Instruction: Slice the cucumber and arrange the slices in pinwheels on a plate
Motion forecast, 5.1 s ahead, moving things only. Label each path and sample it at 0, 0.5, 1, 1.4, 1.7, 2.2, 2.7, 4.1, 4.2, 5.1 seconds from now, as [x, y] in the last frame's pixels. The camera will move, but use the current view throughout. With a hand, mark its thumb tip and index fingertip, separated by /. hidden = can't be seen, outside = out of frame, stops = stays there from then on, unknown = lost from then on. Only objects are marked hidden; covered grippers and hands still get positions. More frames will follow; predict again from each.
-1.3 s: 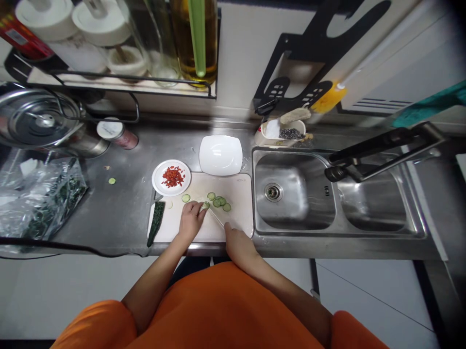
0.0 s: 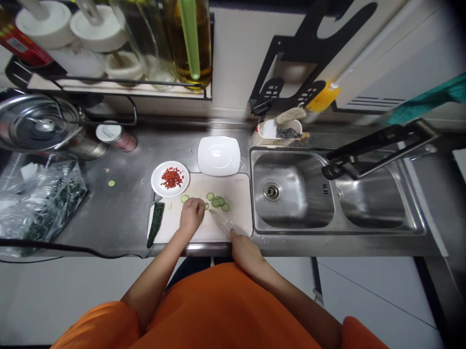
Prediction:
round cucumber slice: [205, 207] [185, 199] [184, 199] [184, 199] [184, 199] [184, 199] [184, 199] [184, 199] [184, 199] hidden
round cucumber slice: [210, 196] [210, 196] [210, 196] [212, 197] [211, 198] [204, 206] [205, 205] [204, 204] [204, 204] [184, 200]
left hand: [202, 205]/[204, 205] [180, 200]/[181, 200] [207, 198]/[210, 190] [207, 199]/[211, 197] [208, 197]/[211, 199] [203, 201]/[207, 200] [201, 210]/[201, 205] [201, 209]/[202, 203] [201, 208]/[202, 202] [178, 201]/[180, 200]
right hand: [241, 244]/[232, 236] [241, 244]/[233, 238] [242, 243]/[232, 234] [242, 243]/[233, 235] [241, 242]/[233, 238] [241, 242]/[233, 236] [237, 238]/[229, 228] [228, 235]/[221, 226] [232, 238]/[224, 230] [239, 243]/[229, 231]

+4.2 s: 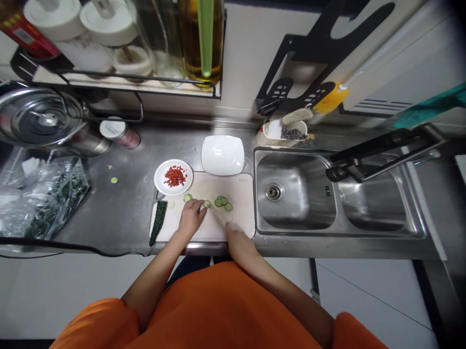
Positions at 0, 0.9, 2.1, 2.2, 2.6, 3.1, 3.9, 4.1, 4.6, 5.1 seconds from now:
round cucumber slice: [207, 204] [187, 199] [187, 197] [187, 197] [187, 197] [187, 197] [187, 197] [187, 197] [187, 197] hidden
round cucumber slice: hidden hidden [207, 201] [206, 201] [207, 201] [206, 200] [206, 200] [206, 200] [206, 201] [195, 198]
left hand: [204, 207]/[205, 201] [182, 200]/[183, 199] [204, 200]/[204, 201] [203, 201]/[204, 201] [203, 204]/[204, 198] [203, 203]/[204, 199] [203, 204]/[204, 199] [203, 204]/[204, 199] [204, 203]/[205, 198] [195, 199]/[193, 200]
right hand: [235, 238]/[227, 230] [242, 244]/[232, 231] [244, 242]/[234, 231] [243, 240]/[233, 229] [236, 234]/[228, 223] [230, 232]/[223, 224] [229, 233]/[223, 224] [229, 232]/[221, 223] [237, 242]/[228, 230] [240, 242]/[231, 231]

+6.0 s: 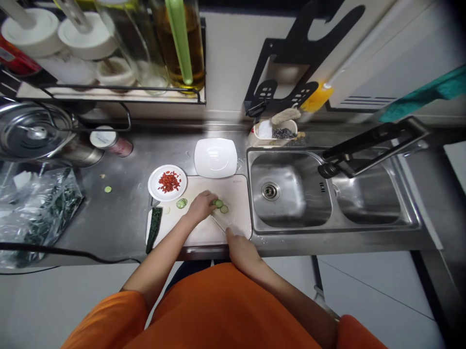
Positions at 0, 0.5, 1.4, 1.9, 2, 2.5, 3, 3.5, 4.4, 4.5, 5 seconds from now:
kitchen knife with black handle: [220, 222] [220, 223] [219, 218] [213, 216] [213, 216] [212, 217] [211, 216] [219, 222] stops
round cucumber slice: hidden [216, 203] [201, 203] [202, 203] [202, 203] [201, 203] [202, 203] [203, 204] [183, 204] stops
left hand: [215, 205]/[219, 200] [216, 205]/[220, 202] [198, 207]/[199, 202] [199, 207]/[200, 201] [199, 207]/[200, 201] [199, 207]/[200, 201] [199, 207]/[200, 201] [199, 204]/[201, 203] [198, 203]/[199, 198] [208, 204]/[209, 199] [216, 203]/[215, 204]
right hand: [237, 243]/[229, 232] [238, 243]/[229, 232] [237, 238]/[228, 227] [226, 231]/[220, 224] [226, 231]/[220, 225] [225, 232]/[220, 226] [225, 232]/[218, 224] [237, 243]/[228, 232] stops

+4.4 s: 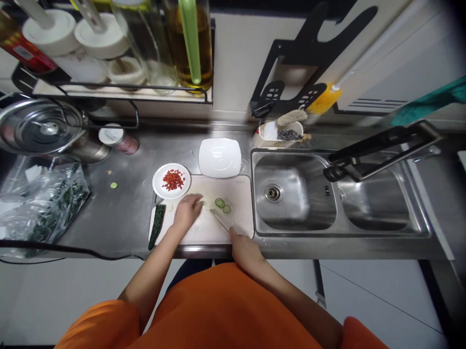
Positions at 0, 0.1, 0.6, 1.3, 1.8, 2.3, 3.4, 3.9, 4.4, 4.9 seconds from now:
round cucumber slice: hidden hidden [219, 203] [207, 204] [208, 203] [208, 203] [209, 204] [185, 201] stops
left hand: [201, 202]/[202, 197] [211, 203]/[212, 199] [218, 203]/[218, 203] [205, 207]/[206, 203] [206, 206]/[205, 201] [205, 206]/[206, 201] [206, 204]/[205, 207] [180, 203]/[180, 203] [216, 204]/[219, 198] [218, 203]/[220, 204]
right hand: [240, 242]/[231, 233] [240, 242]/[231, 233] [241, 243]/[232, 235] [241, 240]/[232, 227] [233, 235]/[227, 225] [231, 234]/[225, 226] [240, 242]/[231, 231] stops

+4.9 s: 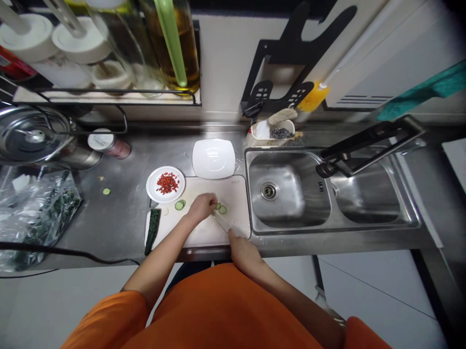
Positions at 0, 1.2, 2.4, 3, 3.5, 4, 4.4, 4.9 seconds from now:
round cucumber slice: [217, 206] [203, 206] [203, 205] [181, 205] stops
round cucumber slice: [223, 209] [223, 209] [223, 209] [223, 209] [223, 209] [223, 209] [223, 209] [207, 204]
left hand: [214, 205]/[216, 205] [199, 209]/[200, 204] [200, 208]/[200, 205] [178, 206]/[178, 208] [205, 202]/[207, 197] [221, 207]/[223, 208] [220, 208]/[224, 209] [203, 203]/[205, 204]
right hand: [239, 243]/[230, 235] [228, 235]/[221, 226] [234, 244]/[226, 231] [237, 245]/[229, 233] stops

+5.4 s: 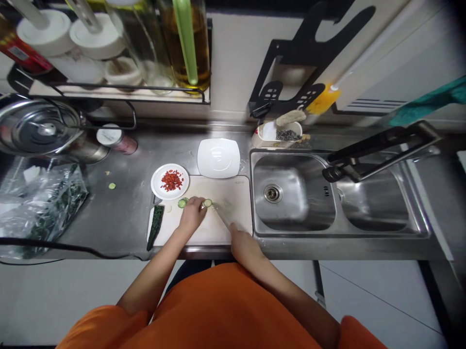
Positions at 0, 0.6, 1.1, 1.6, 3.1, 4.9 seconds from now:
kitchen knife with black handle: [224, 219] [219, 216] [218, 216] [219, 217] [228, 222] [244, 220]
round cucumber slice: [208, 203] [208, 202] [208, 202] [208, 203] [185, 202] hidden
left hand: [203, 207]/[206, 201] [204, 207]/[206, 200] [204, 207]/[206, 200] [205, 206]/[207, 199] [181, 204]/[181, 202] [203, 172]/[200, 170]
right hand: [240, 239]/[232, 228] [232, 235]/[225, 229] [231, 234]/[224, 228] [233, 239]/[225, 229] [244, 243]/[237, 237] [241, 170]/[240, 167]

